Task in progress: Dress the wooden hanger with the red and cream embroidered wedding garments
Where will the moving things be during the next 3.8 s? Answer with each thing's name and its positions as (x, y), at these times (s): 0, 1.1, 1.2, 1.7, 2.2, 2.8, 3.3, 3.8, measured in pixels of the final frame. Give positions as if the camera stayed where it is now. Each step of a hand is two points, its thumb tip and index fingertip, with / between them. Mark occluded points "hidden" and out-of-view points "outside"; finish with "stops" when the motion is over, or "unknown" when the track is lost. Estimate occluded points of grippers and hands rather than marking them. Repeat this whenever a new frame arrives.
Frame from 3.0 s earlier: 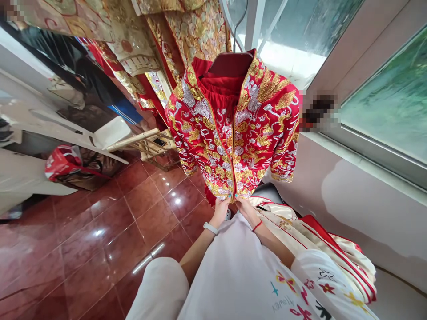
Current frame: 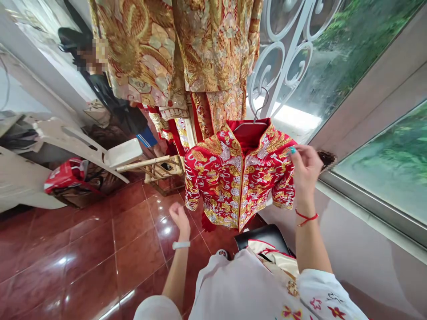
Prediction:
red embroidered jacket: (240, 178) (237, 173) (235, 174) (240, 169) (240, 178) (238, 176) (235, 167) (229, 164)
left hand: (182, 201)/(181, 199) (248, 188)/(243, 181) (252, 183)/(243, 176) (248, 176)/(248, 180) (231, 213)/(230, 214) (235, 216)/(232, 217) (218, 209)/(211, 203) (224, 269)/(224, 266)
right hand: (288, 149)/(286, 148) (247, 162)/(249, 166) (246, 159)/(249, 167) (250, 150)/(256, 160) (250, 158)/(252, 170) (252, 157)/(249, 167) outside (299, 275)/(297, 276)

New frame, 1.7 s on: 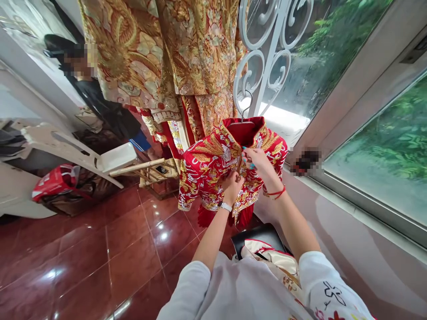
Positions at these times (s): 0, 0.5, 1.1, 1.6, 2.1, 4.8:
red embroidered jacket: (232, 169) (232, 178) (231, 176) (228, 168) (223, 165) (223, 165)
wooden hanger with black arms: hidden hidden hidden hidden (286, 272) (220, 125)
left hand: (240, 175)/(240, 179) (226, 213)/(224, 214) (230, 216)/(227, 217) (213, 210)/(207, 204) (220, 269)/(220, 266) (208, 244)/(208, 242)
right hand: (238, 149)/(245, 158) (237, 157)/(241, 168) (240, 156)/(238, 165) outside (294, 271)/(292, 272) unknown

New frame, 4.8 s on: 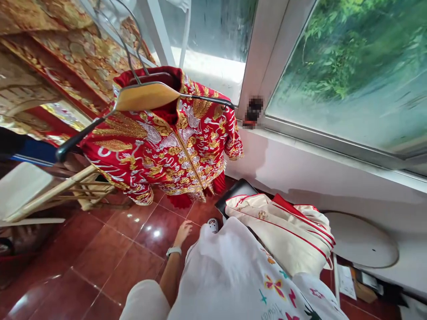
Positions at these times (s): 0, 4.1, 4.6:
wooden hanger with black arms: (147, 96) (174, 102) (171, 100)
cream skirt with red trim: (284, 233) (186, 174) (188, 176)
left hand: (192, 227)/(192, 224) (67, 164)/(88, 148) (62, 167)/(89, 151)

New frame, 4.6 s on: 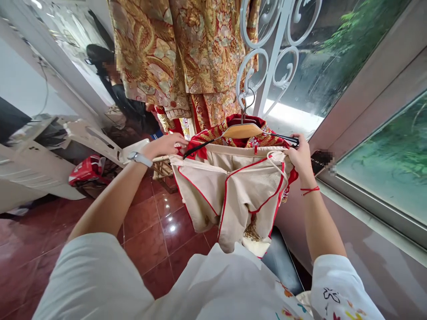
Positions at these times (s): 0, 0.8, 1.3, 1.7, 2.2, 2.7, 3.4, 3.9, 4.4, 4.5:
wooden hanger with black arms: (242, 131) (254, 140) (257, 144) (265, 148) (258, 152) (256, 170) (259, 143) (253, 123) (251, 133) (249, 134)
cream skirt with red trim: (230, 191) (228, 196) (231, 196) (236, 196) (247, 201) (254, 211) (252, 204) (242, 198) (252, 193) (250, 190)
left hand: (176, 151)/(189, 148) (170, 156)/(183, 149) (181, 159)/(194, 151) (182, 158)/(194, 150) (219, 164)/(225, 153) (242, 184)/(246, 180) (229, 156)/(235, 154) (225, 134)/(232, 136) (227, 144)/(232, 144) (224, 142)/(229, 142)
right hand: (285, 153)/(288, 140) (285, 150)/(297, 138) (290, 151)/(302, 140) (299, 152)/(314, 145) (297, 150)/(309, 138) (285, 159)/(293, 147) (304, 173)/(321, 146) (299, 161)/(328, 125) (314, 154)/(336, 125) (321, 155)/(318, 129)

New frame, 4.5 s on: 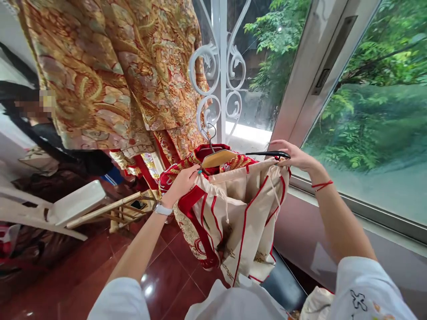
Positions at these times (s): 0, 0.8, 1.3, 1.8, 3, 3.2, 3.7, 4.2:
wooden hanger with black arms: (219, 158) (216, 159) (216, 157) (215, 159) (214, 157) (209, 160) stops
cream skirt with red trim: (234, 213) (234, 207) (234, 211) (232, 210) (224, 210) (224, 212) (225, 204) (227, 209)
left hand: (197, 172)/(202, 170) (195, 172)/(200, 169) (207, 168)/(208, 159) (249, 158)/(260, 156) (214, 142)/(204, 134) (210, 149)/(200, 138) (234, 230)/(234, 221) (233, 241)/(238, 240)
right hand: (280, 166)/(271, 146) (276, 151)/(278, 153) (268, 150)/(271, 142) (264, 138)/(266, 136) (248, 164)/(255, 151) (241, 190)/(243, 178) (235, 225)/(235, 222) (234, 232)/(236, 235)

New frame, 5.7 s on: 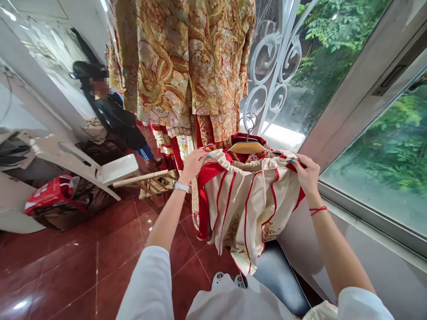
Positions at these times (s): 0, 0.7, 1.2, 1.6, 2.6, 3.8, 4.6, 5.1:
left hand: (209, 155)/(210, 157) (207, 170)/(207, 169) (243, 189)/(241, 179) (248, 199)/(251, 198) (241, 194)/(245, 190) (251, 214)/(251, 232) (247, 242)/(241, 264) (245, 241)/(233, 254)
right hand: (292, 156)/(288, 154) (273, 173)/(274, 165) (248, 175)/(245, 175) (252, 188)/(250, 192) (253, 180)/(247, 181) (250, 183)/(244, 195) (253, 205)/(249, 203) (235, 203)/(236, 198)

